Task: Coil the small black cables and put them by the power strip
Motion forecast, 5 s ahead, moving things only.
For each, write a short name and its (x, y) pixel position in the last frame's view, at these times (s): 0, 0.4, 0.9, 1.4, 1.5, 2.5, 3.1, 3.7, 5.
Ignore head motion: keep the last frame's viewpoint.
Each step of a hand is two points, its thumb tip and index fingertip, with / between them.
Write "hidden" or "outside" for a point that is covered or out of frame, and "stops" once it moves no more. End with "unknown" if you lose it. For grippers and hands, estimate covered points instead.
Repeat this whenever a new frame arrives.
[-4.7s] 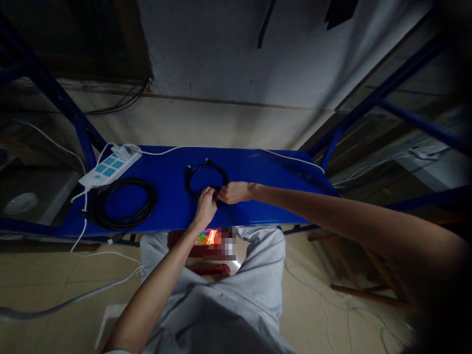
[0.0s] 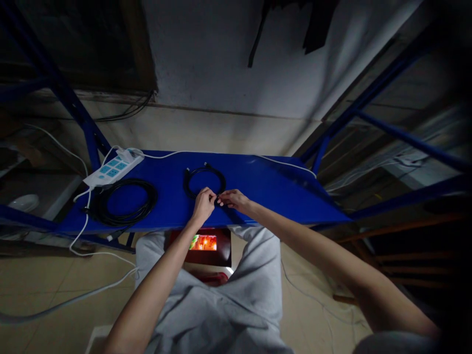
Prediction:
left hand: (214, 196)/(216, 200) (212, 197)/(215, 200) (211, 196)/(215, 198) (211, 196)/(215, 198) (211, 196)/(215, 198) (211, 195)/(215, 197) (212, 195)/(216, 197) (216, 196)/(220, 193) (222, 194)/(227, 192)

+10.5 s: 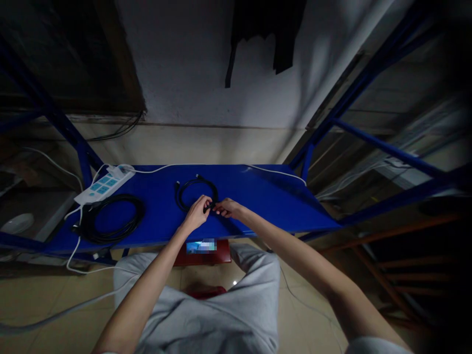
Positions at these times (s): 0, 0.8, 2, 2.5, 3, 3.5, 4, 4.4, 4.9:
left hand: (208, 208)/(213, 203) (206, 211)/(212, 200) (207, 211)/(213, 201) (206, 211)/(213, 201) (206, 210)/(212, 202) (206, 209)/(211, 200) (206, 210)/(210, 201) (196, 213)/(197, 211) (196, 210)/(196, 209)

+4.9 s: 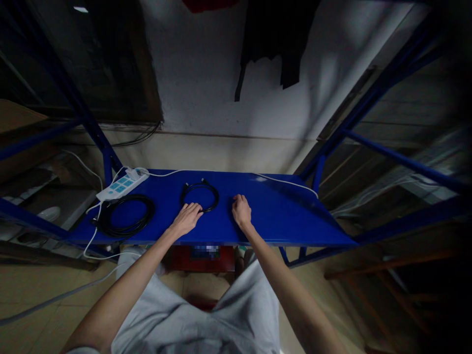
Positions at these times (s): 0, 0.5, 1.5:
small coiled black cable: (200, 197) (198, 196) (138, 210)
left hand: (202, 213)/(202, 213) (200, 210)/(199, 212) (169, 214)/(172, 201)

